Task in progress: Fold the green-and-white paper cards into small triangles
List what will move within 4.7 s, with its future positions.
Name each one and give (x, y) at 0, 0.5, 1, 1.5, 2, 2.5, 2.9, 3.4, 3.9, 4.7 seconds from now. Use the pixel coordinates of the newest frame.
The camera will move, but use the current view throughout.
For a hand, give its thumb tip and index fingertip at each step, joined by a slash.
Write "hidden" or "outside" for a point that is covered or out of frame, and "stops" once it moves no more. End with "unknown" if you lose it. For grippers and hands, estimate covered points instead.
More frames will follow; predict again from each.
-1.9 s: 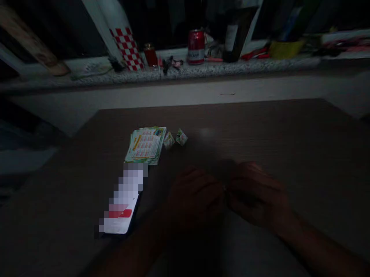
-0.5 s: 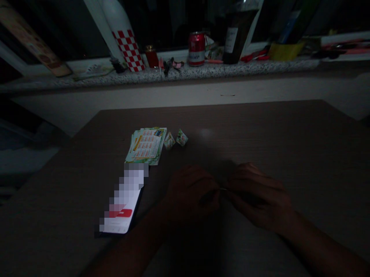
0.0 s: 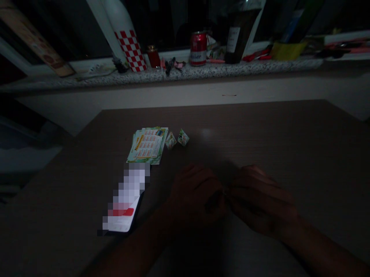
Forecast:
green-and-white folded paper card: (225, 191) (224, 185) (227, 185) (222, 190) (221, 190) (221, 187) (229, 186) (227, 183) (229, 187) (225, 191)
left hand: (223, 194)/(221, 197) (208, 182)/(207, 183) (217, 183)/(218, 180) (212, 186)/(216, 183) (215, 185)/(216, 186) (216, 186)/(215, 187) (221, 192)/(222, 193) (217, 197)/(223, 193) (218, 190)/(222, 190) (221, 190)/(216, 193)
right hand: (232, 199)/(227, 198) (240, 196)/(237, 200) (236, 183)/(233, 183) (224, 180)/(222, 176) (225, 182)/(222, 176) (226, 186)/(223, 186) (229, 184)/(228, 188) (232, 179)/(235, 186) (229, 190)/(224, 187) (231, 195)/(225, 196)

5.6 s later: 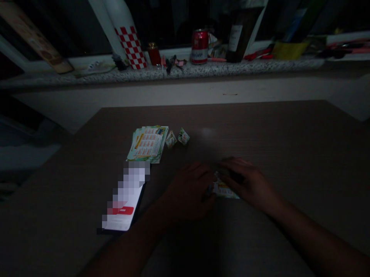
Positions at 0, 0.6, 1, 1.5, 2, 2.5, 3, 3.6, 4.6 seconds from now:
left hand: (214, 195)/(218, 184) (215, 195)/(217, 189) (212, 190)/(213, 191) (215, 185)/(213, 187) (214, 185)/(212, 185) (214, 184)/(212, 185) (213, 184)/(212, 184) (226, 187)/(212, 184) (201, 187)/(193, 187)
right hand: (222, 177)/(216, 167) (226, 196)/(216, 185) (226, 191)/(219, 190) (223, 185)/(217, 184) (223, 185)/(217, 183) (220, 188)/(217, 186) (229, 188)/(220, 187) (232, 188)/(218, 182) (233, 186)/(220, 182)

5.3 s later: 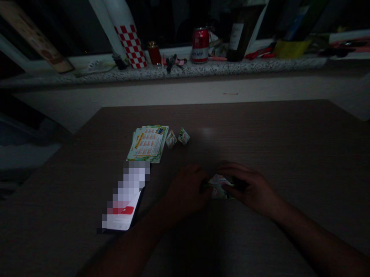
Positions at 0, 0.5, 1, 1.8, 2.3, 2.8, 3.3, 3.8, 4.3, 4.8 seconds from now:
green-and-white folded paper card: (219, 186) (223, 181) (229, 178) (233, 176) (232, 177) (233, 177) (231, 178) (232, 176) (230, 177) (222, 175)
left hand: (210, 190)/(208, 183) (215, 183)/(214, 184) (213, 178)/(210, 171) (218, 181)/(211, 182) (217, 182)/(216, 189) (220, 181)/(214, 192) (219, 179)/(206, 196) (209, 170)/(211, 177) (218, 178)/(213, 188) (218, 179)/(215, 171)
right hand: (226, 186)/(216, 175) (225, 183)/(223, 170) (227, 180)/(226, 171) (230, 177)/(232, 171) (230, 179)/(232, 171) (230, 180)/(232, 171) (229, 180)/(230, 171) (231, 177)/(232, 168) (228, 181)/(229, 171) (230, 178)/(230, 168)

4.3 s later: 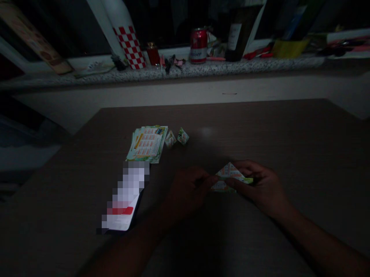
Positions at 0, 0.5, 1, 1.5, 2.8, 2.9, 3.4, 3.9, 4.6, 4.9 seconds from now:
green-and-white folded paper card: (229, 177) (221, 174) (214, 176) (215, 179) (217, 182) (217, 182) (217, 182) (217, 183) (217, 183) (215, 180)
left hand: (217, 177)/(212, 188) (216, 179)/(214, 170) (215, 177)/(214, 174) (216, 180)/(217, 177) (220, 184)/(214, 168) (221, 184)/(214, 169) (217, 181)/(212, 167) (222, 186)/(215, 169) (221, 188)/(218, 171) (217, 182)/(211, 165)
right hand: (227, 181)/(227, 170) (228, 178)/(229, 167) (232, 178)/(230, 173) (228, 176)/(229, 179) (231, 178)/(240, 197) (231, 178)/(240, 199) (238, 170)/(239, 186) (222, 187)/(228, 195) (223, 190)/(232, 204) (227, 183)/(229, 180)

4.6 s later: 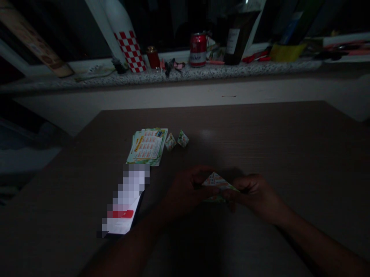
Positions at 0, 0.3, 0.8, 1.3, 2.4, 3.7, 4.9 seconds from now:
left hand: (221, 191)/(218, 174) (217, 185)/(211, 168) (220, 191)/(215, 171) (217, 191)/(211, 167) (217, 183)/(219, 181) (214, 187)/(212, 178) (215, 186)/(215, 188)
right hand: (223, 194)/(232, 207) (227, 186)/(229, 183) (230, 185)/(240, 203) (231, 184)/(239, 203) (227, 182)/(224, 183) (227, 181)/(223, 183) (229, 185)/(225, 184)

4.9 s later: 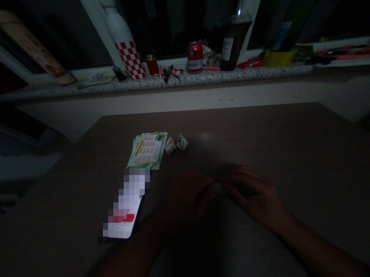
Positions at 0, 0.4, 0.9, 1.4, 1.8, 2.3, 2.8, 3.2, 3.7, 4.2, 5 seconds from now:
green-and-white folded paper card: (217, 189) (214, 189) (213, 186) (213, 187) (213, 187) stops
left hand: (214, 188)/(214, 190) (208, 183)/(210, 186) (206, 188)/(203, 181) (204, 199)/(205, 190) (207, 198)/(205, 198) (206, 195)/(204, 196) (208, 190)/(208, 188) (206, 188)/(209, 183) stops
right hand: (227, 187)/(224, 186) (228, 184)/(227, 186) (227, 184)/(225, 186) (227, 197)/(218, 193) (227, 197)/(219, 196) (223, 195)/(219, 196) (223, 189)/(213, 187) (223, 188)/(214, 186) (222, 189)/(217, 190) (220, 191)/(215, 189) (221, 188)/(218, 190)

